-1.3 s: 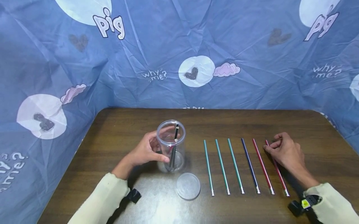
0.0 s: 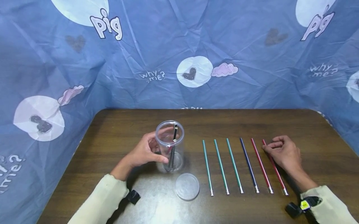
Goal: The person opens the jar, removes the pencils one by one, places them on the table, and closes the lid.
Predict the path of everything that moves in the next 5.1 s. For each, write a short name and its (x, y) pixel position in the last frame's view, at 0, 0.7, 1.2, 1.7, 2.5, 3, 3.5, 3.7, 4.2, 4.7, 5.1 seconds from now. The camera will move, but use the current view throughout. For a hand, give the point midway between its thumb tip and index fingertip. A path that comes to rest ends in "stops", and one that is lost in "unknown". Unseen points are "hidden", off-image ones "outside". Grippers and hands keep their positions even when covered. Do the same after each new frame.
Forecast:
right hand: (262, 141) (267, 135) (247, 132) (217, 140) (187, 141) (180, 137) (175, 138) (174, 139) (173, 141) stops

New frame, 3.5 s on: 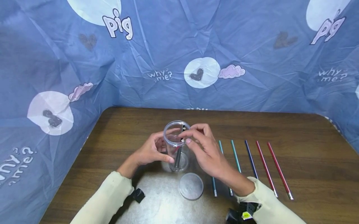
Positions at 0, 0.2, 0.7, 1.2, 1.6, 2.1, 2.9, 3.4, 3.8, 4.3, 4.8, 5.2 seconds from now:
red pencil: (175, 154) (175, 154) (175, 154) (175, 154) (176, 155) (177, 153) (179, 150) (182, 146) (185, 141) (191, 132) (202, 122) (227, 111)
right hand: (181, 137) (181, 138) (180, 140) (179, 141) (180, 142) (180, 141) (182, 138) (186, 133) (191, 127) (198, 118) (215, 103) (248, 90)

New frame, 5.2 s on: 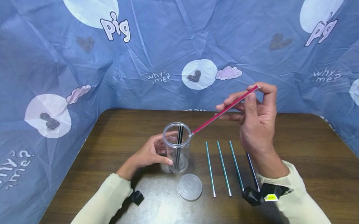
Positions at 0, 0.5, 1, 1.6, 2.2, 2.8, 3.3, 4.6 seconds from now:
red pencil: (224, 111) (239, 116) (247, 130) (265, 134) (280, 132) (286, 137) (287, 148) (297, 163)
right hand: (245, 91) (258, 96) (261, 110) (277, 116) (285, 115) (288, 116) (282, 123) (282, 135)

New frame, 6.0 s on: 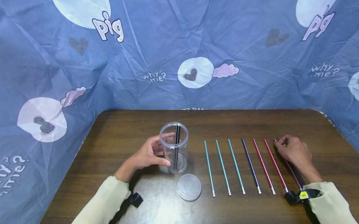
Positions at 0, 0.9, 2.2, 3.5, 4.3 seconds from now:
right hand: (271, 142) (276, 140) (233, 134) (186, 127) (179, 127)

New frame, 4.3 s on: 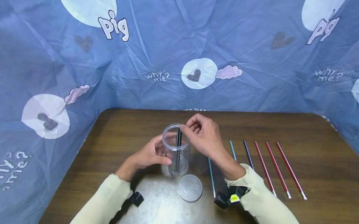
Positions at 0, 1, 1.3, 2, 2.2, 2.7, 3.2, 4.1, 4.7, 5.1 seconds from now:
black pencil: (179, 150) (179, 151) (180, 151) (181, 150) (181, 149) (186, 137) (189, 132) (193, 119) (213, 95) (235, 97)
right hand: (182, 128) (178, 131) (177, 132) (177, 131) (177, 131) (185, 118) (190, 110) (197, 85) (226, 53) (249, 54)

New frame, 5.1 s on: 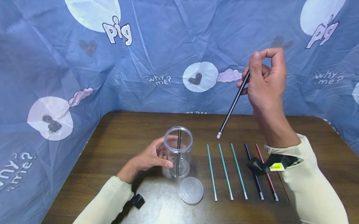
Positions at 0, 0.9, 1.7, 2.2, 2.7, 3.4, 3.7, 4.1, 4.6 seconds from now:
black pencil: (236, 100) (264, 139) (312, 154) (325, 169) (315, 170) (305, 171) stops
right hand: (249, 58) (268, 106) (306, 121) (317, 134) (302, 136) (285, 142) (283, 144) (284, 145) (286, 150)

